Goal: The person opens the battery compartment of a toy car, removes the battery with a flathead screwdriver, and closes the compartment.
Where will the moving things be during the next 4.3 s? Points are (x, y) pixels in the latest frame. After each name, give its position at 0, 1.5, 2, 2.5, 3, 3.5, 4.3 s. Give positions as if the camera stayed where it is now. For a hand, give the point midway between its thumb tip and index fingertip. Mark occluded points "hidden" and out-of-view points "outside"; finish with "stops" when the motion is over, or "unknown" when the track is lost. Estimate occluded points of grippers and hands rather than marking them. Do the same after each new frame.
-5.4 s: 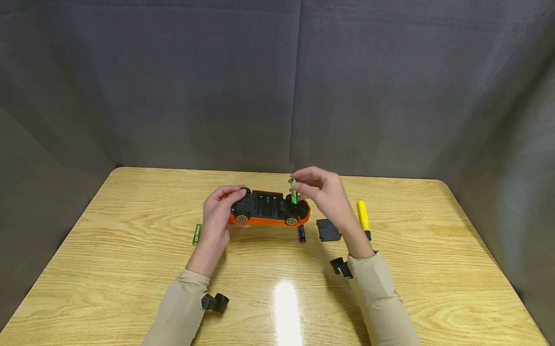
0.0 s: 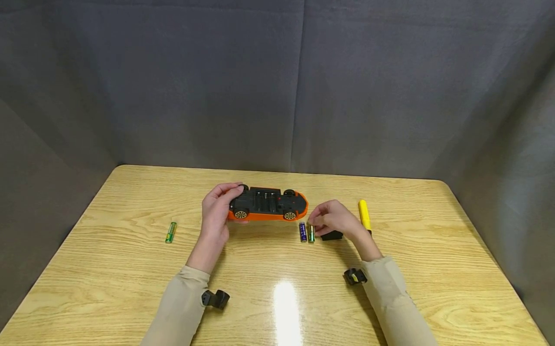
green battery: (311, 233) (305, 232) (295, 232) stops
right hand: (310, 219) (308, 220) (313, 208) (323, 202) (331, 206) (332, 209) (331, 217)

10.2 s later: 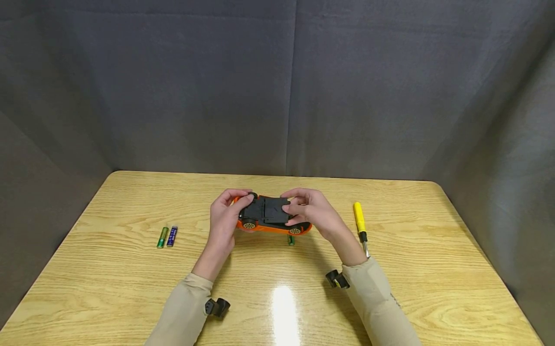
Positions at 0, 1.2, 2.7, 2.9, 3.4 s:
orange toy car: (272, 214) (272, 216) (268, 211) (262, 205) (236, 196)
black battery cover: (277, 210) (278, 214) (268, 207) (265, 202) (241, 195)
left hand: (254, 194) (256, 195) (247, 192) (242, 188) (239, 189)
right hand: (284, 200) (284, 206) (279, 201) (284, 195) (309, 182)

